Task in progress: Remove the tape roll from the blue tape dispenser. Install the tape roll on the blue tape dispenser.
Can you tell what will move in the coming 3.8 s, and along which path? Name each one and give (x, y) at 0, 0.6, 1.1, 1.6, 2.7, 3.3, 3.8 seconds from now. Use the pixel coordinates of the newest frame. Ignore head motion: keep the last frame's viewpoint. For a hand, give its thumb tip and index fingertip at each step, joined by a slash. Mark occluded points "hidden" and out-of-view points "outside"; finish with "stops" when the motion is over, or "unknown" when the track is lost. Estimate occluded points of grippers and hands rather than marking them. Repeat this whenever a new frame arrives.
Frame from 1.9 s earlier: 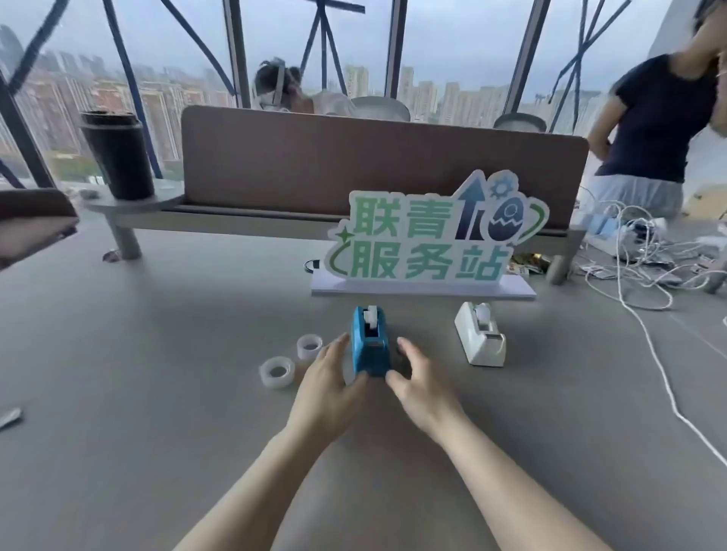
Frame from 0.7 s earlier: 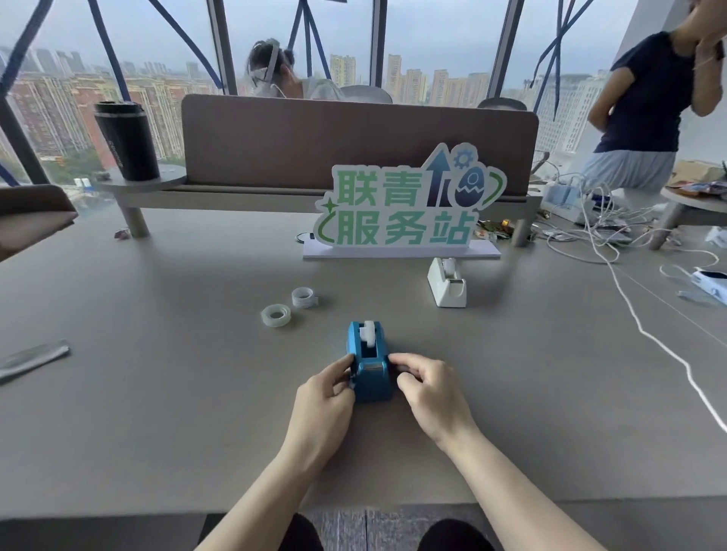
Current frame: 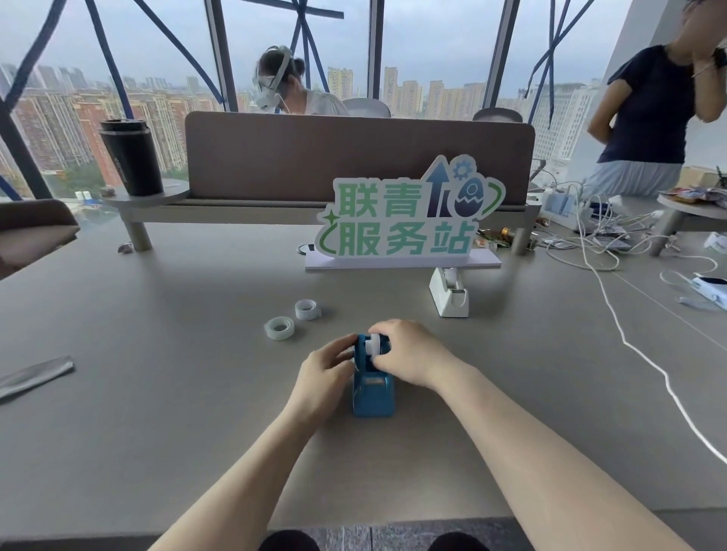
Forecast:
thin white tape roll: (374, 345) (376, 339) (377, 334) (295, 345) (286, 359) stops
wide whitish tape roll: (307, 309) (307, 309) (307, 309) (307, 309) (302, 310) (329, 299) (359, 311)
white plastic tape spindle: hidden (368, 338) (349, 342) (254, 335) (260, 335) (310, 303) (350, 313)
left hand: (351, 371)/(364, 338) (366, 348)/(370, 336) (352, 348)/(346, 345) (256, 343)/(252, 338) (262, 343)/(259, 338) (310, 315)/(308, 301) (353, 320)/(351, 309)
right hand: (378, 359)/(371, 344) (374, 353)/(371, 317) (377, 351)/(372, 322) (295, 349)/(293, 332) (305, 309)/(315, 321) (329, 305)/(331, 287) (360, 316)/(357, 300)

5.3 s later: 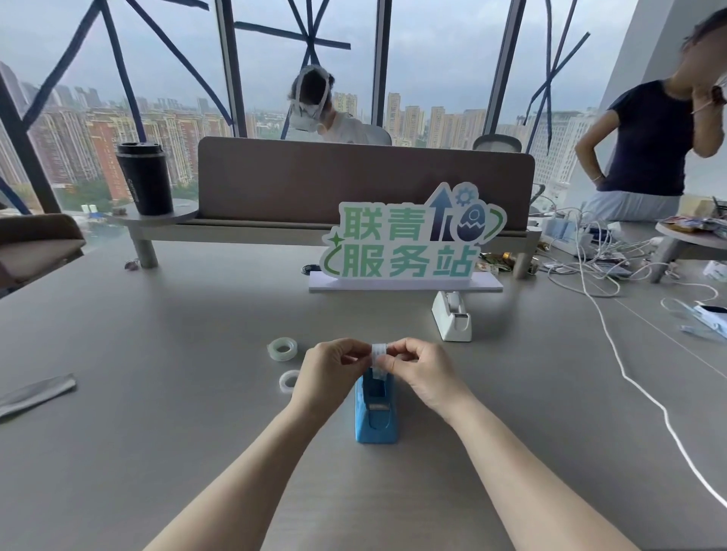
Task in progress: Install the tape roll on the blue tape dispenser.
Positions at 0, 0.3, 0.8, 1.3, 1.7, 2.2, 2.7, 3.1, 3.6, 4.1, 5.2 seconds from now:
wide whitish tape roll: (379, 356) (374, 355) (375, 356) (379, 363) (377, 369) (376, 371) stops
left hand: (371, 359)/(373, 353) (367, 356)/(368, 352) (366, 354)/(368, 350) (368, 362)/(371, 359) (361, 362)/(366, 358) (352, 366)/(370, 356) (348, 372)/(368, 352) (353, 375)/(371, 357) (346, 377)/(373, 355) (347, 397)/(369, 367) (353, 426)/(366, 388)
right hand: (373, 357)/(378, 351) (371, 354)/(377, 353) (373, 352)/(377, 358) (380, 358)/(383, 362) (383, 361)/(389, 365) (379, 378)/(377, 364) (382, 363)/(384, 364) (376, 358)/(375, 360) (379, 376)/(381, 379) (382, 405)/(385, 411) (403, 426)/(399, 384)

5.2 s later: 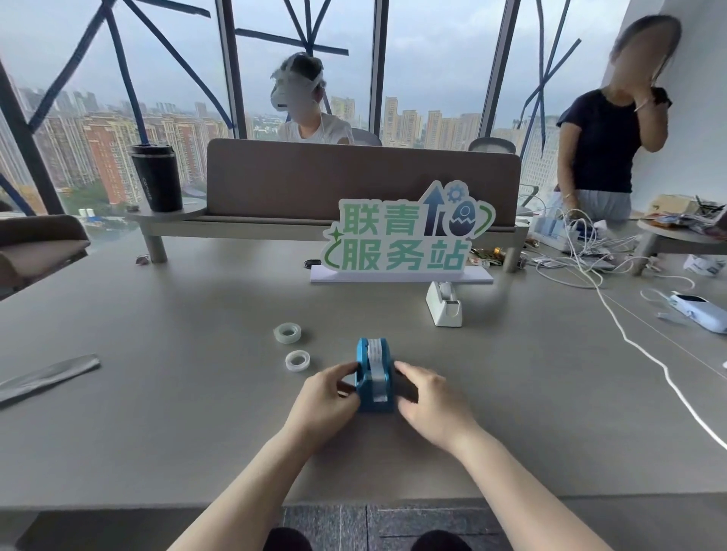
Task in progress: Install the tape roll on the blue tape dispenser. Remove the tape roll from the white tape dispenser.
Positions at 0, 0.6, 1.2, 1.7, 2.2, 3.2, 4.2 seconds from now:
blue tape dispenser: (375, 377) (369, 339) (351, 306) stops
white tape dispenser: (444, 304) (444, 304) (444, 304) (444, 304) (446, 303) (399, 352) (385, 373)
wide whitish tape roll: (375, 351) (369, 319) (352, 290) stops
small white tape roll: (445, 290) (445, 290) (445, 290) (445, 290) (446, 289) (398, 332) (384, 345)
left hand: (353, 395)/(364, 362) (360, 360)/(359, 329) (341, 319)/(345, 297) (370, 316)/(384, 304) (434, 321)/(442, 307) (395, 375)/(407, 348) (360, 366)/(377, 342)
right hand: (398, 395)/(395, 359) (375, 360)/(380, 325) (359, 320)/(358, 299) (414, 316)/(405, 304) (457, 323)/(465, 299) (409, 379)/(406, 340) (385, 353)/(380, 339)

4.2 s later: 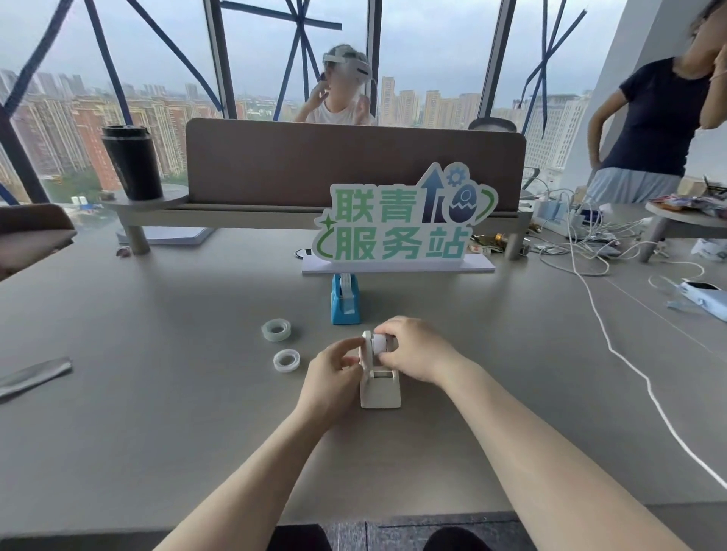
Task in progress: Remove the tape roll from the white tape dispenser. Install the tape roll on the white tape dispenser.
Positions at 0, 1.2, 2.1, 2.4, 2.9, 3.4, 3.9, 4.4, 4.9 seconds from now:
clear greenish tape roll: (276, 329) (276, 329) (276, 329) (276, 329) (274, 329) (294, 323) (334, 334) (361, 325) (378, 325)
small white tape roll: (379, 343) (379, 339) (308, 359) (302, 373) stops
translucent plastic tape spindle: hidden (372, 338) (268, 349) (260, 346) (254, 346) (257, 346) (317, 334) (352, 326) (370, 325)
left hand: (353, 368)/(372, 341) (376, 344)/(371, 340) (271, 350)/(265, 342) (264, 348)/(260, 345) (255, 350)/(253, 348) (260, 344)/(257, 345) (315, 338)/(320, 326) (353, 330)/(356, 321) (372, 328)/(369, 325)
right hand: (380, 353)/(374, 337) (383, 351)/(374, 324) (299, 363)/(311, 348) (306, 375)/(312, 363) (271, 328)/(273, 323) (286, 327)/(295, 317) (323, 345)/(321, 311) (357, 325)/(357, 291) (379, 321)/(383, 322)

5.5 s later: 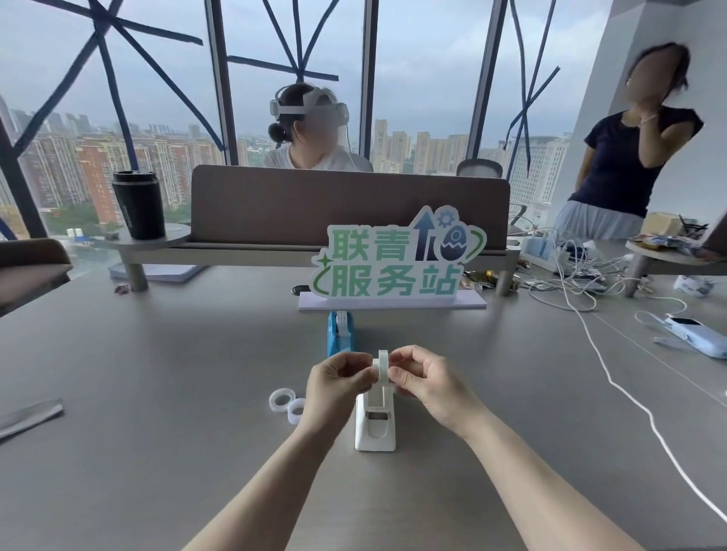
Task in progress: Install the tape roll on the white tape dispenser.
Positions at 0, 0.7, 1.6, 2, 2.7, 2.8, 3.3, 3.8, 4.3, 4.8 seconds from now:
clear greenish tape roll: (383, 367) (386, 374) (377, 371) (376, 378) (376, 383) (375, 382) (376, 383) (375, 384) stops
left hand: (377, 372)/(376, 367) (383, 379)/(381, 371) (371, 373)/(370, 366) (366, 375)/(370, 368) (360, 379)/(371, 370) (361, 379)/(372, 372) (361, 381)/(372, 373) (352, 407)/(372, 370) (373, 437)/(363, 371) (377, 440)/(362, 375)
right hand: (386, 370)/(387, 364) (383, 381)/(387, 371) (374, 373)/(380, 367) (377, 372)/(383, 374) (385, 393)/(382, 374) (383, 394)/(382, 369) (378, 376)/(378, 373) (379, 368)/(383, 375) (377, 394)/(384, 403) (377, 433)/(383, 440)

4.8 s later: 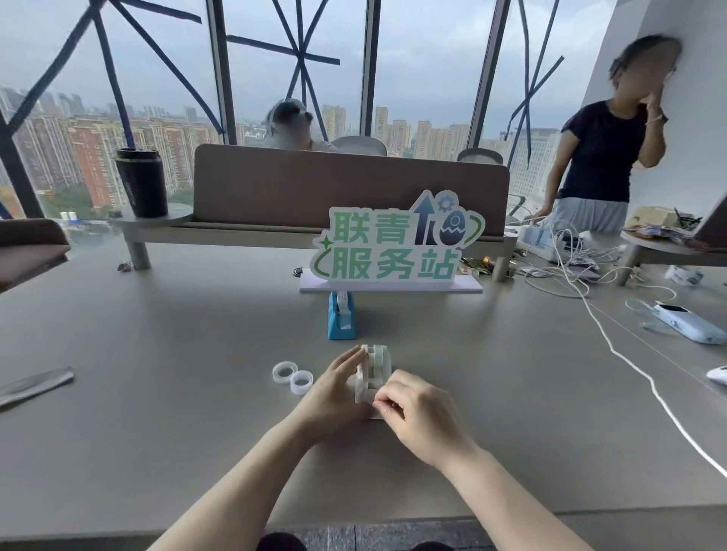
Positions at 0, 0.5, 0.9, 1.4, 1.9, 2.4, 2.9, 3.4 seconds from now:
white tape dispenser: (373, 384) (373, 384) (372, 384) (373, 384) (373, 383) (375, 385) (389, 367) (407, 317)
clear greenish tape roll: (378, 360) (378, 360) (379, 360) (379, 360) (379, 359) (378, 360) (394, 345) (409, 301)
left hand: (375, 408)/(362, 350) (375, 412)/(362, 352) (373, 409)/(361, 352) (369, 411)/(361, 353) (370, 413)/(361, 355) (364, 414)/(361, 358) (382, 397)/(377, 349) (406, 340)/(396, 307)
right hand: (376, 400)/(382, 406) (380, 409)/(382, 413) (381, 409)/(382, 410) (379, 401)/(378, 404) (383, 407)/(390, 404) (396, 401)/(401, 392) (397, 393)/(404, 354) (418, 336)/(419, 309)

